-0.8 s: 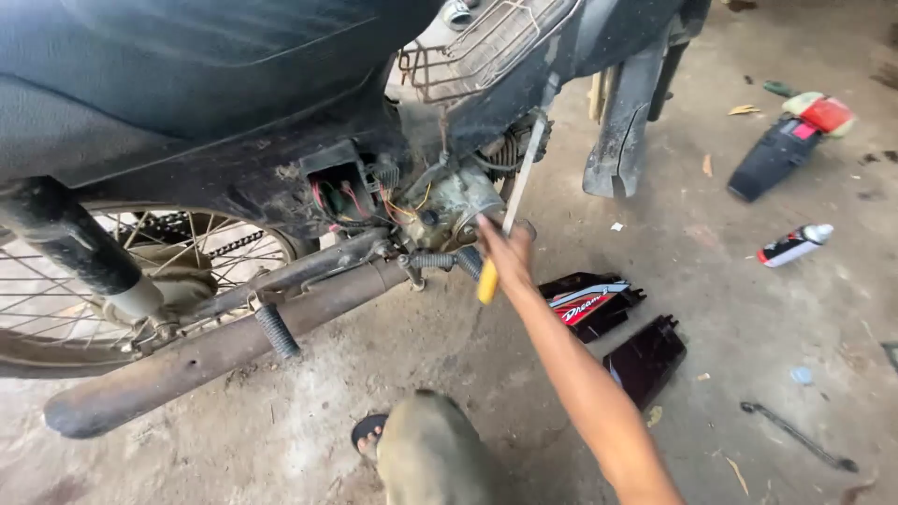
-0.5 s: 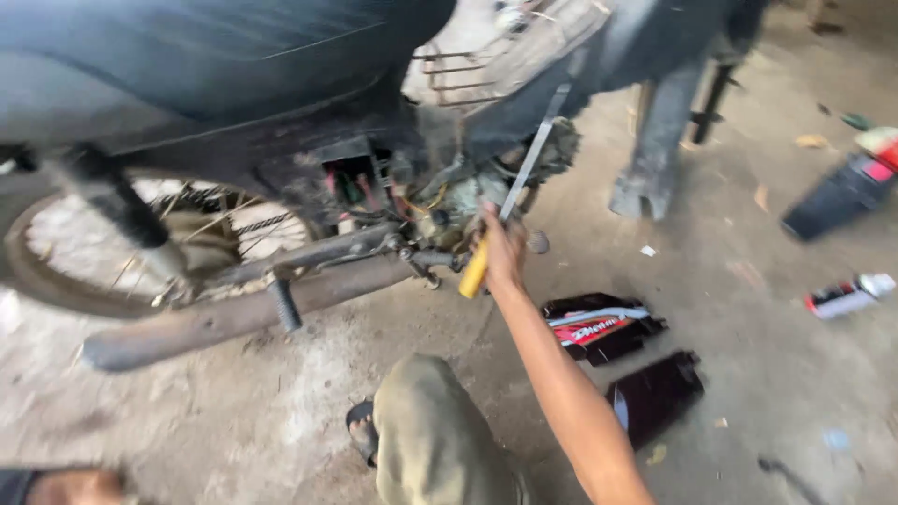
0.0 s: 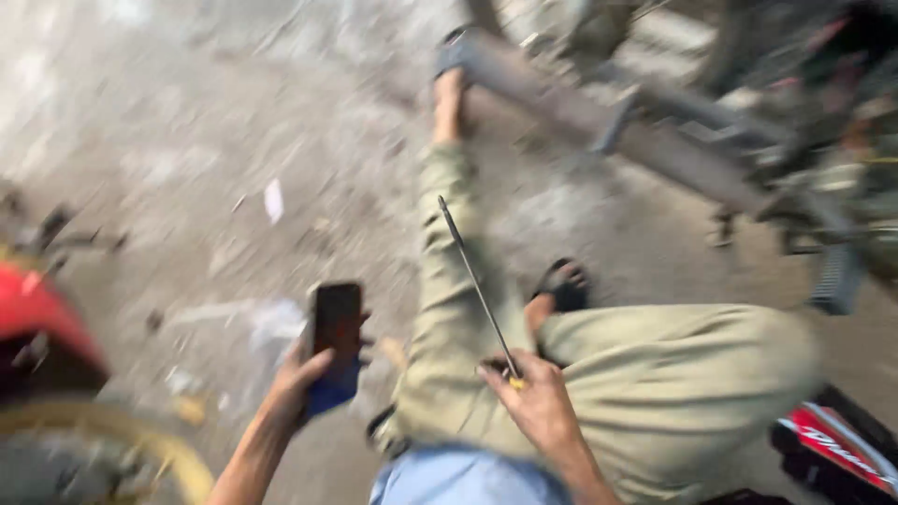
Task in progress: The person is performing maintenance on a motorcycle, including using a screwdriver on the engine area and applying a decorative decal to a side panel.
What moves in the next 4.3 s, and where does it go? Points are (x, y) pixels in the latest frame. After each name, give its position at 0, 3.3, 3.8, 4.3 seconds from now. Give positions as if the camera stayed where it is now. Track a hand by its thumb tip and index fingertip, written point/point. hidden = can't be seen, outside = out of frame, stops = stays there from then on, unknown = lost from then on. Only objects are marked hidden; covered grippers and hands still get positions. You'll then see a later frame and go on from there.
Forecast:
yellow-handled screwdriver: (490, 317) (483, 255) (499, 235) (435, 271)
right hand: (488, 372)/(491, 360) (474, 281)/(490, 270) (481, 276)/(490, 261) (445, 311)/(455, 290)

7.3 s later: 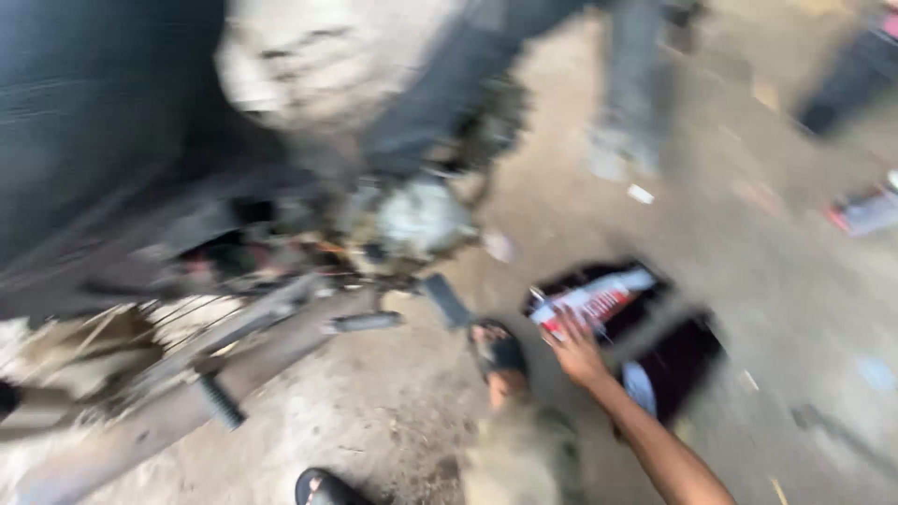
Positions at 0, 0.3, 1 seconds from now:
right hand: (552, 343)/(540, 327) (427, 274)/(423, 277) (312, 261)/(308, 262)

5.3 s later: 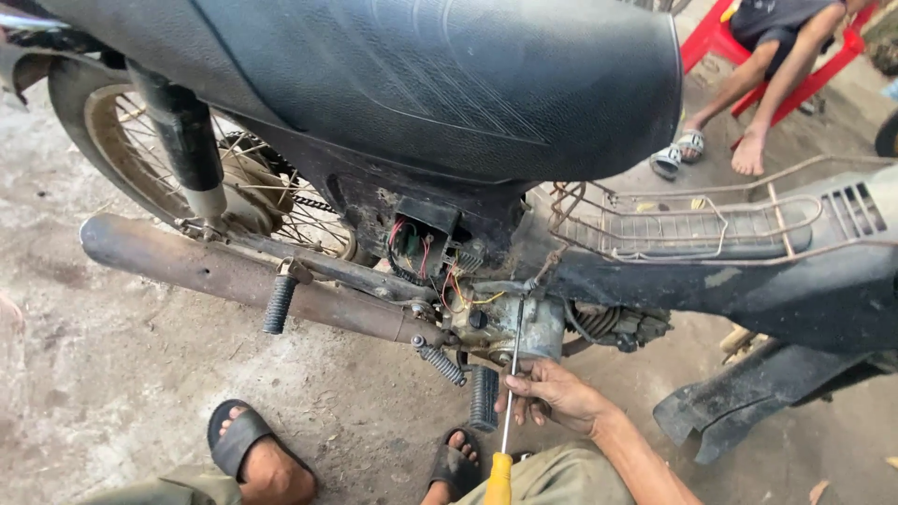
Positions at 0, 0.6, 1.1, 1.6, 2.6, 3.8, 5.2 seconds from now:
yellow-handled screwdriver: hidden hidden (499, 435) (424, 453) (433, 477) stops
right hand: (510, 382)/(503, 386) (525, 377)/(502, 370) (562, 308)/(544, 312) (550, 318)/(540, 319) (525, 324)/(530, 332) outside outside

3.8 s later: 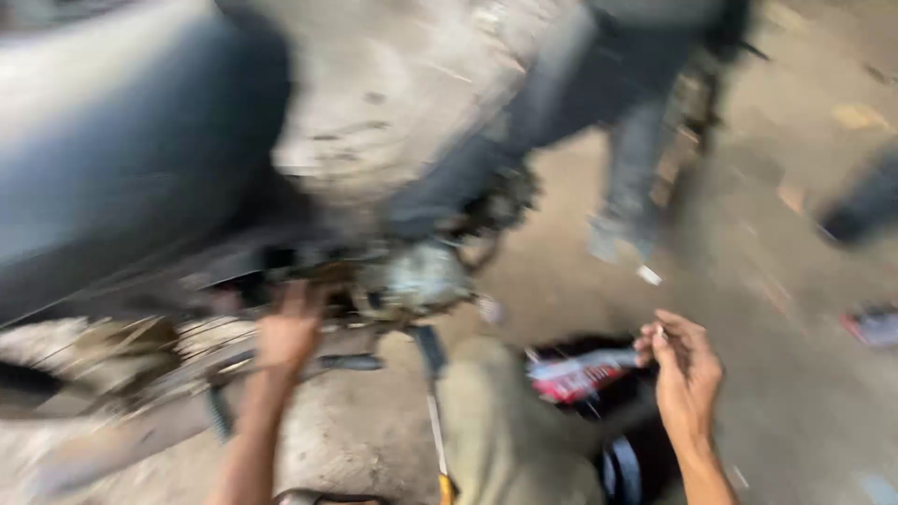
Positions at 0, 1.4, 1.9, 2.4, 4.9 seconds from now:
glossy dark side panel: (584, 373) (585, 364) (587, 352) (649, 394) outside
red Dream II decal: (579, 373) (579, 373) (579, 373) (631, 388) outside
right hand: (656, 339)/(659, 317) (652, 347)/(655, 351) (664, 334)/(669, 339) (816, 344)/(794, 331) outside

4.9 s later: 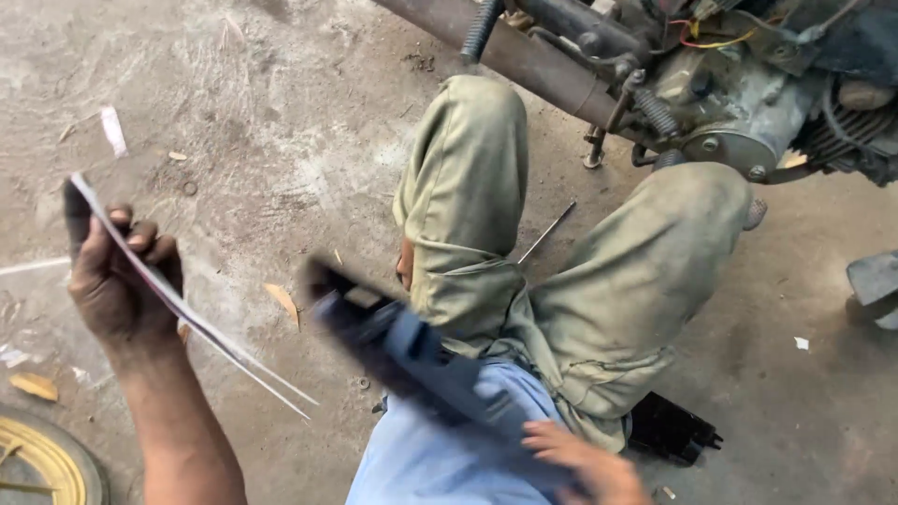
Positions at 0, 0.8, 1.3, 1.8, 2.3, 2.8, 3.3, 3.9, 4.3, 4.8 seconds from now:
glossy dark side panel: (435, 386) hidden hidden (551, 212) (567, 218) (585, 202) stops
red Dream II decal: (175, 302) (159, 335) (175, 345) (219, 287) (349, 320) (469, 351) (494, 338) (491, 317) (464, 298) (479, 332)
red Dream II decal: (182, 316) (165, 352) (180, 361) hidden hidden hidden (587, 346) (699, 363) (703, 359) (738, 372)
left hand: (98, 224)/(71, 183) (68, 273)/(52, 243) (70, 270)/(79, 260) (154, 248)/(126, 196) (320, 299)/(299, 226) (477, 311)/(460, 259) (460, 276)/(469, 272) (441, 253)/(450, 250) (443, 270)/(442, 259) (448, 307)/(451, 305)

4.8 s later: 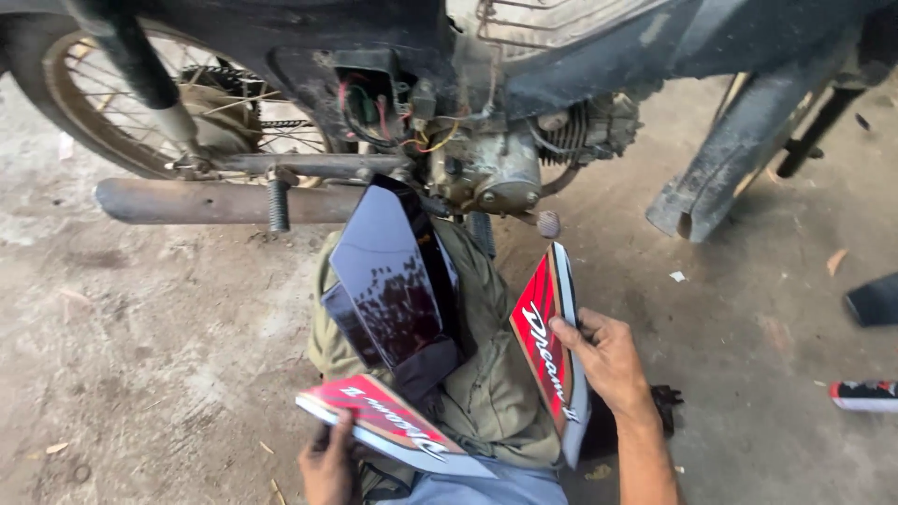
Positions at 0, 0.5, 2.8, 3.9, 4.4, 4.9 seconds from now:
red Dream II decal: (389, 425) (413, 424) (384, 442) stops
red Dream II decal: (551, 346) (582, 349) (607, 437) (801, 400) (730, 353) (579, 379)
left hand: (347, 418)/(355, 414) (460, 455)/(440, 415) (468, 481)/(469, 465) (527, 370)/(548, 328) unknown
right hand: (557, 331)/(552, 331) (594, 352)/(585, 343) (618, 497)/(607, 444) (817, 416)/(808, 420) (794, 375)/(792, 360) (617, 374)/(605, 347)

